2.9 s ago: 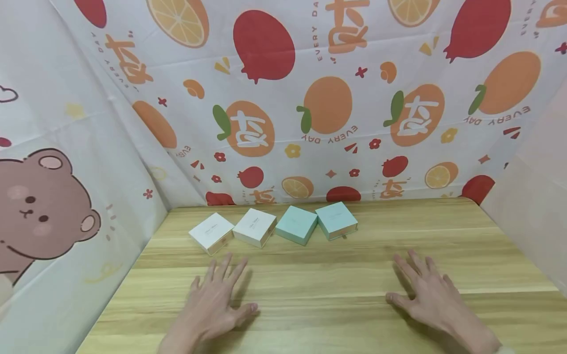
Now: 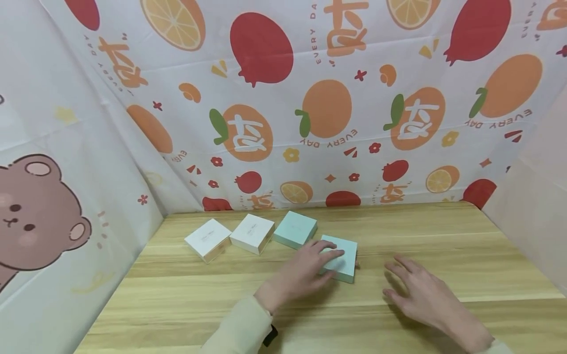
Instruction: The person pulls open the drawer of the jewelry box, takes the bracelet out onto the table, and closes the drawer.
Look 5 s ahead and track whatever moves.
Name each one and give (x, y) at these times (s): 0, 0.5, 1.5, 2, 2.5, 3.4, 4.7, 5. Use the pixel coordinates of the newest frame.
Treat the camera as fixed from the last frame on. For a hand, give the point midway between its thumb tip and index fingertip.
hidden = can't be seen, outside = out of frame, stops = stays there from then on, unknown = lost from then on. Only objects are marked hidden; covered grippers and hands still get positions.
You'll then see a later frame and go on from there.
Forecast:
mint green jewelry box: (338, 257) (337, 257) (313, 282) (311, 284) (313, 283) (306, 288) stops
left hand: (326, 266) (319, 268) (298, 299) (296, 286) (299, 292) (292, 297) stops
right hand: (370, 280) (366, 283) (353, 285) (345, 285) (342, 286) (322, 287) (306, 286) (306, 286)

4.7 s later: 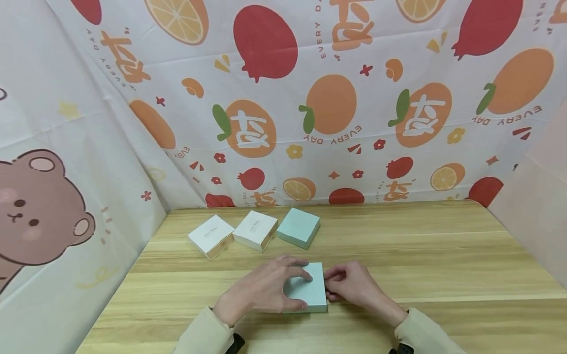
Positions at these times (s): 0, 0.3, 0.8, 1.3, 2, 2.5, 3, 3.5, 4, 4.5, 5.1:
right hand: (309, 284) (309, 283) (311, 283) (313, 283) (318, 283) (321, 283) (323, 283) (327, 283) (329, 283) stops

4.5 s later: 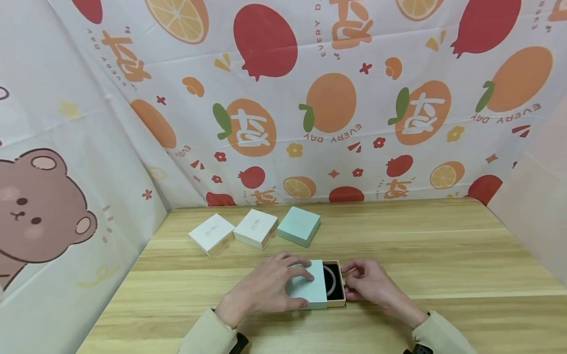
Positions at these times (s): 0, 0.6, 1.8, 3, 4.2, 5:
black-lined jewelry box drawer: (334, 283) (336, 283) (338, 283) (341, 283) (343, 283) (345, 283)
right hand: (330, 281) (332, 280) (336, 280) (341, 279) (348, 281) (352, 280)

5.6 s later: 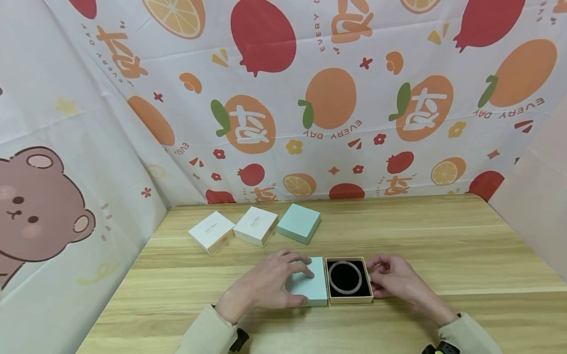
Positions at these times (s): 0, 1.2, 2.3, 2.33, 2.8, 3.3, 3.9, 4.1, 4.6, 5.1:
silver bangle bracelet: (346, 277) (346, 277) (346, 276) (346, 276) (349, 275) (348, 276) (351, 273) (353, 269) (366, 263) (380, 253)
right hand: (356, 278) (341, 273) (343, 271) (343, 271) (345, 266) (342, 268) (345, 265) (348, 263) (363, 257) (377, 250)

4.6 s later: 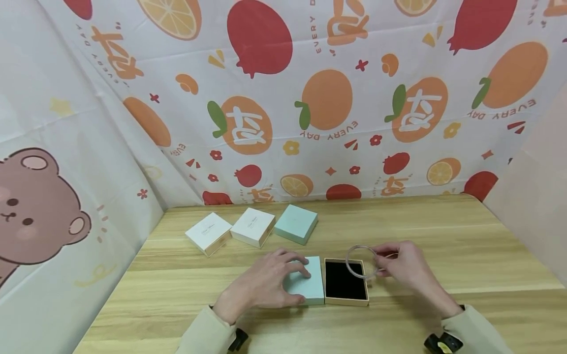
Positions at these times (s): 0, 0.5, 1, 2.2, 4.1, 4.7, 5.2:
silver bangle bracelet: (362, 263) (376, 253) (391, 245) (402, 235) (417, 224) stops
right hand: (360, 257) (374, 250) (388, 243) (398, 237) (410, 234) stops

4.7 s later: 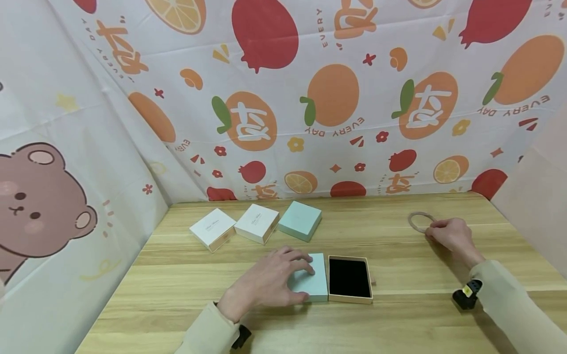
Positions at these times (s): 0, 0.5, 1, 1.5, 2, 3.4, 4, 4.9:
right hand: (416, 232) (416, 232) (406, 229) (371, 260) (356, 276) (354, 277) (351, 278) (348, 276)

